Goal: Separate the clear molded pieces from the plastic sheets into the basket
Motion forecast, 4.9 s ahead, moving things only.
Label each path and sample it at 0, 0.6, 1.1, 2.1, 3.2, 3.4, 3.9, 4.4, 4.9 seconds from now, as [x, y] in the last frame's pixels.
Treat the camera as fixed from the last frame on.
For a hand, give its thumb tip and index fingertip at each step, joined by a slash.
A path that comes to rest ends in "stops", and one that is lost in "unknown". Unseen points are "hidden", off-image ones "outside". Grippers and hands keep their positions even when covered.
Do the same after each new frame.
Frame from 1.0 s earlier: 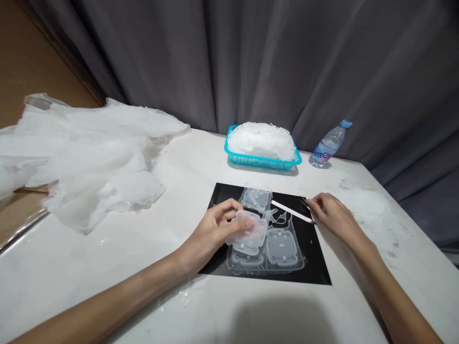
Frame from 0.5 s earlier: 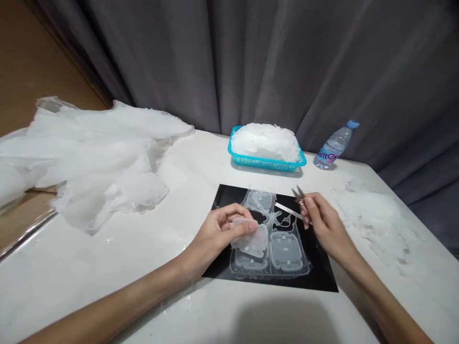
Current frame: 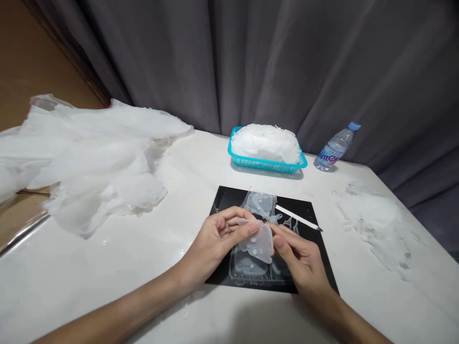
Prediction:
clear molded plastic piece: [257, 241] [256, 241] [260, 243] [258, 241] [253, 120] hidden hidden hidden hidden
clear molded plastic piece: [280, 265] [280, 265] [280, 265] [280, 265] [280, 265] [280, 265] [280, 265] [286, 237] [286, 233]
clear molded plastic sheet: [262, 215] [262, 215] [262, 215] [262, 215] [262, 215] [262, 215] [274, 233] [267, 224] [267, 218]
pink thread snips: [268, 225] [272, 224] [287, 222] [288, 218] [317, 195] [316, 196] [328, 208] stops
white craft knife: [298, 218] [298, 218] [298, 218] [298, 218] [298, 218] [298, 218] [295, 212] [342, 210] [349, 261]
left hand: [260, 223]/[257, 229] [259, 227]/[253, 232] [262, 228]/[253, 233] [261, 225]/[254, 229] [259, 101]/[254, 101] [261, 106]/[257, 101] [286, 266]/[284, 237] [275, 234]/[272, 205] [277, 281]/[285, 255]
right hand: [274, 238]/[257, 227] [272, 243]/[259, 221] [276, 237]/[261, 221] [283, 226]/[281, 253] [307, 196]/[300, 193] [309, 198]/[302, 194] [301, 211]/[299, 202] [318, 218]/[324, 222] [299, 254]/[297, 254]

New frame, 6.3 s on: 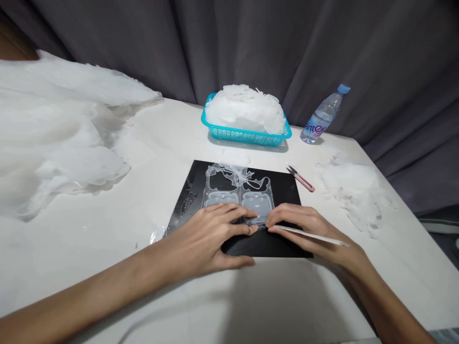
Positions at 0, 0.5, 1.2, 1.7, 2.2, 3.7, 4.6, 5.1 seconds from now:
clear molded plastic piece: [257, 204] [257, 204] [237, 202] [240, 207] [241, 215] [239, 213] [229, 206] [227, 206]
clear molded plastic sheet: [239, 192] [239, 192] [230, 182] [223, 185] [225, 184] [232, 180] stops
pink thread snips: [301, 179] [301, 179] [301, 179] [301, 179] [301, 179] [301, 179] [265, 182] [251, 197]
white craft knife: [307, 235] [292, 247] [303, 238] [286, 224] [272, 220] [274, 186] [270, 182] [267, 178]
left hand: [253, 263]/[259, 232] [250, 256]/[257, 231] [237, 185]/[245, 216] [246, 199]/[244, 204] [248, 201]/[244, 207] [246, 205]/[243, 203] [242, 200]/[235, 201] [239, 197]/[229, 199]
right hand: [276, 231]/[270, 233] [266, 230]/[254, 224] [260, 225]/[240, 217] [260, 204]/[260, 211] [260, 203]/[261, 212] [276, 189]/[280, 189] [272, 187]/[259, 190] [261, 204]/[260, 231]

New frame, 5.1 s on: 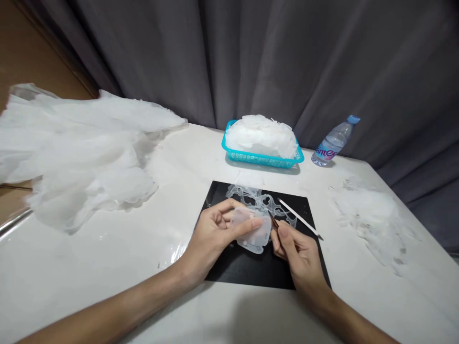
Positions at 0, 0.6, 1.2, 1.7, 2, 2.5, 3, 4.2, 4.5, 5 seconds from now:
pink thread snips: [275, 224] [276, 234] [277, 224] [279, 223] [277, 229] [276, 229] [282, 224] [276, 229] [281, 226] [278, 230]
left hand: [263, 221]/[252, 221] [265, 226]/[246, 230] [265, 228]/[258, 223] [266, 232]/[263, 227] [265, 230]/[262, 229] [264, 231]/[262, 230] [266, 231]/[264, 231] [262, 231]/[264, 229] [262, 233]/[264, 232] [262, 233]/[262, 233]
right hand: [281, 229]/[280, 256] [276, 231]/[279, 259] [283, 225]/[278, 251] [289, 231]/[271, 214] [287, 236]/[269, 218] [284, 236]/[267, 217] [290, 230]/[271, 220] [286, 237]/[268, 220] [291, 233]/[271, 220] [289, 235]/[271, 217]

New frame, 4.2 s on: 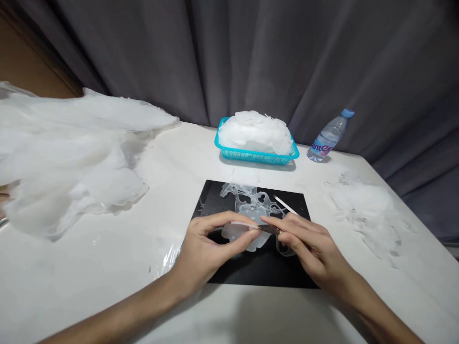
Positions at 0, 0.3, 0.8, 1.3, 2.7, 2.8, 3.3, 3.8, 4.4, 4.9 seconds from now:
clear molded plastic piece: [240, 230] [240, 231] [240, 231] [240, 231] [249, 240] [249, 241] [242, 215] [239, 111] hidden hidden
pink thread snips: [270, 228] [275, 225] [272, 229] [271, 230] [313, 197] [317, 192] [298, 189] [296, 190] [292, 193] [303, 189]
left hand: [256, 231]/[258, 229] [256, 233]/[258, 232] [256, 232]/[256, 232] [256, 234]/[257, 232] [264, 235]/[259, 241] [265, 234]/[259, 240] [252, 206]/[248, 200] [248, 92]/[243, 93] [219, 124]/[216, 123] unknown
right hand: [281, 236]/[263, 219] [285, 231]/[265, 220] [283, 234]/[265, 216] [282, 237]/[264, 218] [297, 196]/[294, 203] [306, 190]/[309, 203] [302, 191]/[295, 187] [299, 190]/[293, 187] [301, 198]/[293, 189] [292, 165]/[291, 164]

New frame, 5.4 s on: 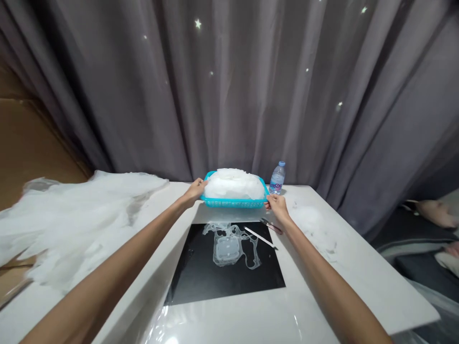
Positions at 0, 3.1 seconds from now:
turquoise plastic basket: [235, 200] [449, 318]
heap of translucent molded pieces: [234, 185] outside
right hand: [264, 192]/[264, 191] outside

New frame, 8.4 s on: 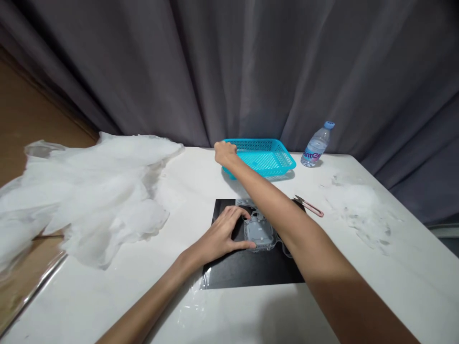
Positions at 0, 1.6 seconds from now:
left hand: [257, 245]/[250, 221] [178, 200]/[182, 204]
right hand: [207, 156]/[211, 150] [304, 204]/[309, 187]

